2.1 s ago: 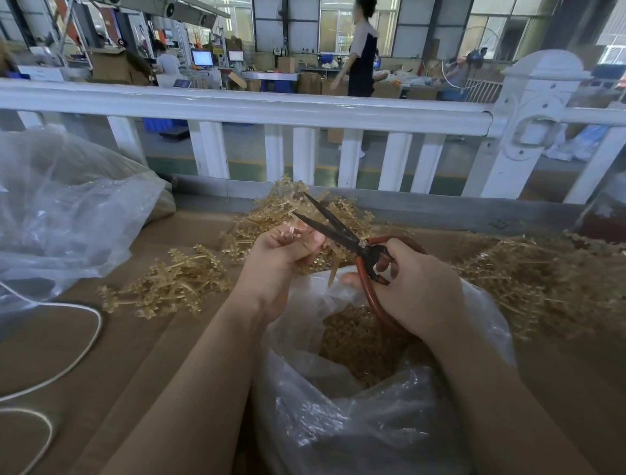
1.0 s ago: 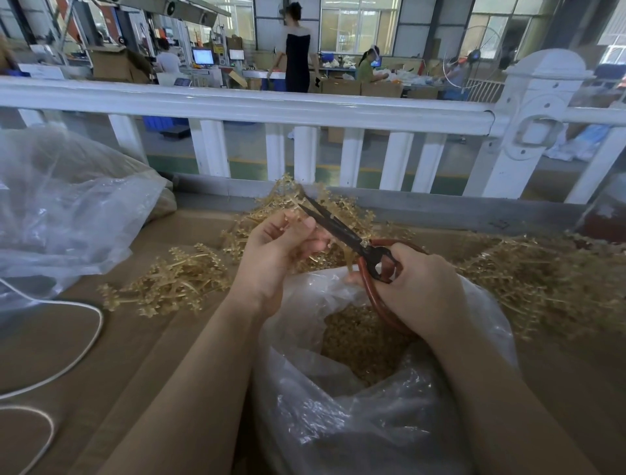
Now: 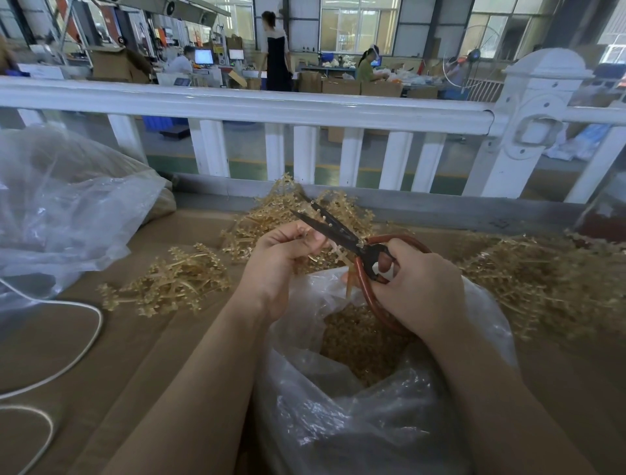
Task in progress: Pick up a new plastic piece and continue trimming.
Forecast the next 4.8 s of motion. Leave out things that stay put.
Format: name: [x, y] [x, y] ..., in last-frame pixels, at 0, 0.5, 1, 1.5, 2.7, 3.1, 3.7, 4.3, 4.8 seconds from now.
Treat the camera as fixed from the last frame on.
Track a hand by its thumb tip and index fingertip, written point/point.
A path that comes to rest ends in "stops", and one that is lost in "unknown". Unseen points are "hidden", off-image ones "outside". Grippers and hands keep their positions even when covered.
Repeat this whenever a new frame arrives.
left hand: [328, 236]/[331, 231] [326, 239]/[328, 235] [328, 244]/[331, 238] [325, 240]/[324, 238] [324, 245]/[330, 243] [328, 241]/[335, 241] [328, 241]/[339, 236] [332, 244]/[338, 242] [331, 247]/[333, 249]
right hand: [359, 267]/[379, 270] [354, 270]/[372, 269] [358, 267]/[367, 260] [358, 270]/[375, 268] [341, 275]/[368, 257] [343, 273]/[376, 268] [345, 272]/[371, 260] [344, 274]/[362, 258] [344, 268]/[376, 264]

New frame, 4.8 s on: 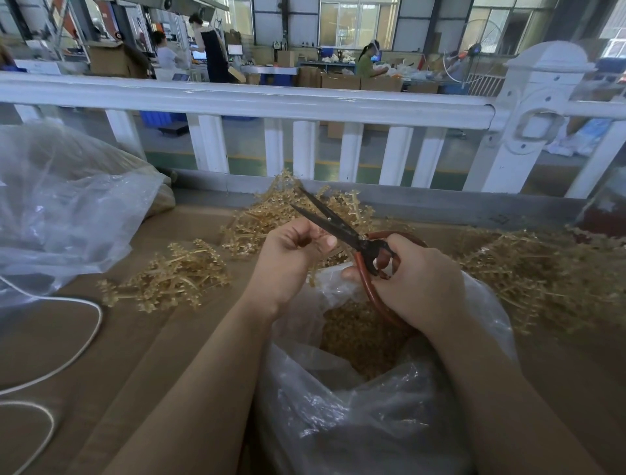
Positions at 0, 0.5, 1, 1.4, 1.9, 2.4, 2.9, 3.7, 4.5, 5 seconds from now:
red-handled scissors: [364, 247] [365, 247] [379, 229] [399, 217] [376, 234] [363, 250] [363, 252] [362, 253] [363, 254] [368, 244]
gold plastic sprig: [335, 244] [334, 243] [344, 239] [360, 246] [336, 238] [321, 234] [320, 235] [328, 242] [332, 245] [340, 247]
left hand: [331, 243]/[333, 244] [330, 239]/[332, 245] [337, 229]/[334, 215] [351, 253]/[353, 256] [324, 232]/[320, 221] [317, 237]/[317, 226] [318, 235]/[315, 230] [318, 242]/[321, 239] [324, 248]/[329, 250] [331, 253]/[335, 247]
right hand: [344, 263]/[376, 259] [347, 267]/[373, 262] [354, 253]/[362, 259] [371, 239]/[375, 249] [348, 254]/[367, 243] [340, 271]/[366, 253] [352, 271]/[371, 258] [345, 271]/[370, 260] [344, 273]/[372, 266] [345, 264]/[369, 267]

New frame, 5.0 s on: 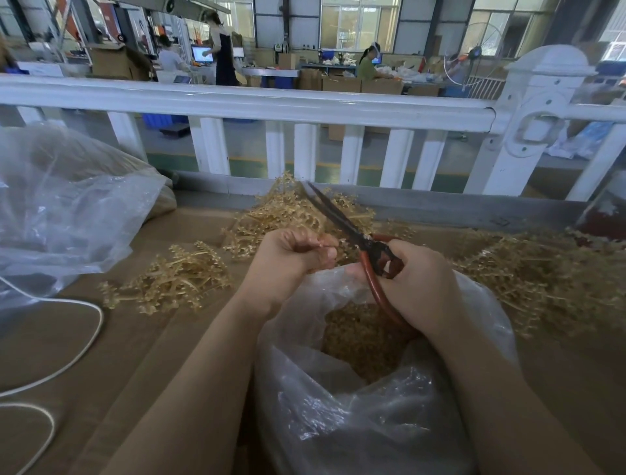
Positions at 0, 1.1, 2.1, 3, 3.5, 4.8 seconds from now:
red-handled scissors: [369, 247] [373, 232] [386, 224] [363, 250] stops
gold plastic sprig: [340, 250] [355, 268] [347, 244] [329, 238] [329, 240] [337, 245]
left hand: [332, 255]/[336, 250] [367, 295]/[354, 270] [337, 234]/[346, 240] [319, 235]/[322, 226] [322, 232]/[319, 227] [325, 239]/[322, 235]
right hand: [346, 267]/[369, 270] [354, 257]/[365, 250] [355, 243]/[377, 242] [340, 277]/[367, 256] [343, 269]/[374, 262] [346, 271]/[369, 263]

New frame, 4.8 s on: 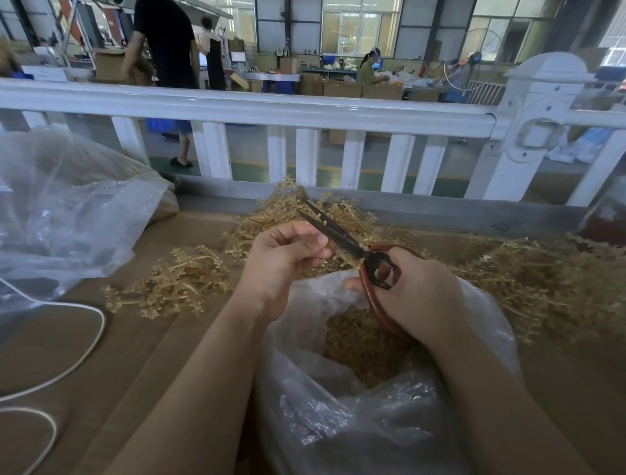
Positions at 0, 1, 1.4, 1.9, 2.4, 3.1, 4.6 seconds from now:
red-handled scissors: [367, 257] [368, 256] [368, 255] [391, 231] [382, 225] [389, 220] [376, 244]
gold plastic sprig: [340, 250] [342, 249] [339, 250] [353, 249] [354, 255] [363, 258] [337, 246]
left hand: [328, 243]/[325, 240] [324, 234]/[331, 236] [322, 236]/[337, 228] [320, 227]/[326, 225] [337, 244]/[344, 246] [359, 270]/[362, 245] [335, 230]/[337, 238]
right hand: [349, 276]/[372, 267] [361, 270]/[373, 265] [363, 273]/[379, 274] [365, 248]/[369, 265] [353, 271]/[362, 256] [363, 275]/[364, 256] [351, 264]/[365, 264]

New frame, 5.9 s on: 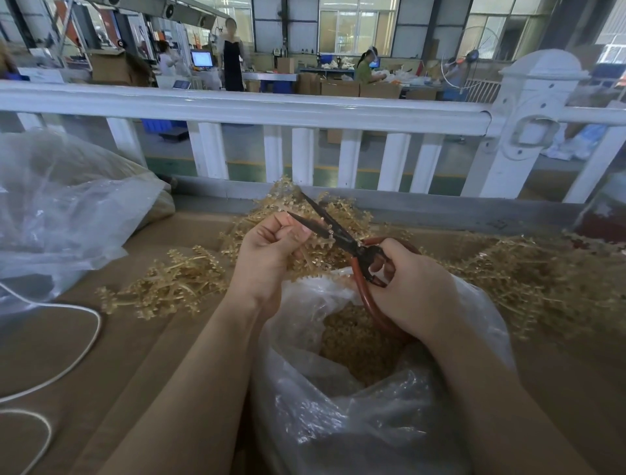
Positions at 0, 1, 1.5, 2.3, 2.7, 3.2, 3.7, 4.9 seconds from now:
red-handled scissors: [360, 253] [357, 255] [357, 255] [357, 257] [358, 257] [356, 257] [356, 258] [351, 267]
gold plastic sprig: [323, 247] [322, 248] [322, 252] [324, 263] [323, 267] [320, 266] [320, 268] [312, 266]
left hand: [310, 231]/[311, 227] [307, 230]/[300, 232] [313, 236]/[312, 234] [320, 249]/[321, 241] [327, 249]/[323, 235] [319, 235]/[326, 235] [323, 247]/[328, 244] [293, 248]/[307, 242]
right hand: [350, 274]/[370, 263] [341, 281]/[365, 271] [343, 279]/[368, 271] [337, 283]/[363, 271] [338, 280]/[362, 266] [337, 284]/[367, 276] [340, 281]/[360, 264] [336, 288]/[362, 283]

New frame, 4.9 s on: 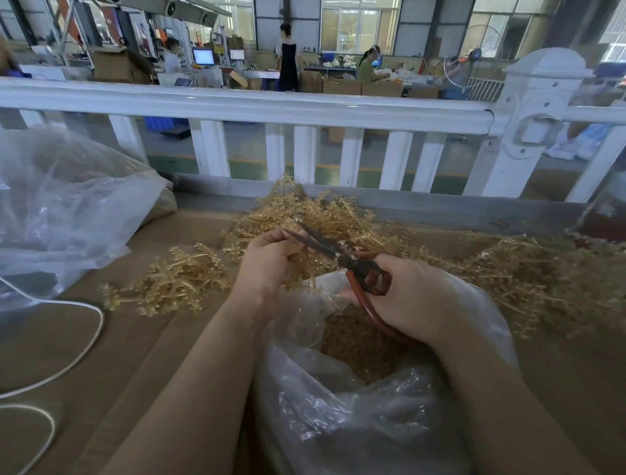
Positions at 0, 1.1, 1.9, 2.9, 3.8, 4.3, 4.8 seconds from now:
red-handled scissors: [354, 265] [362, 254] [361, 255] [361, 258] [360, 260] [374, 242] [397, 221]
gold plastic sprig: [315, 263] [327, 269] [327, 273] [323, 277] [323, 283] [322, 281] [354, 258]
left hand: [296, 246]/[310, 240] [322, 236]/[331, 243] [312, 237]/[323, 240] [309, 236]/[323, 247] [315, 242]/[323, 257] [314, 240]/[324, 250] [336, 218]/[309, 191]
right hand: [340, 286]/[365, 281] [350, 271]/[364, 262] [360, 274]/[365, 267] [352, 273]/[365, 266] [347, 285]/[370, 280] [354, 266]/[358, 261] [368, 245]/[367, 257]

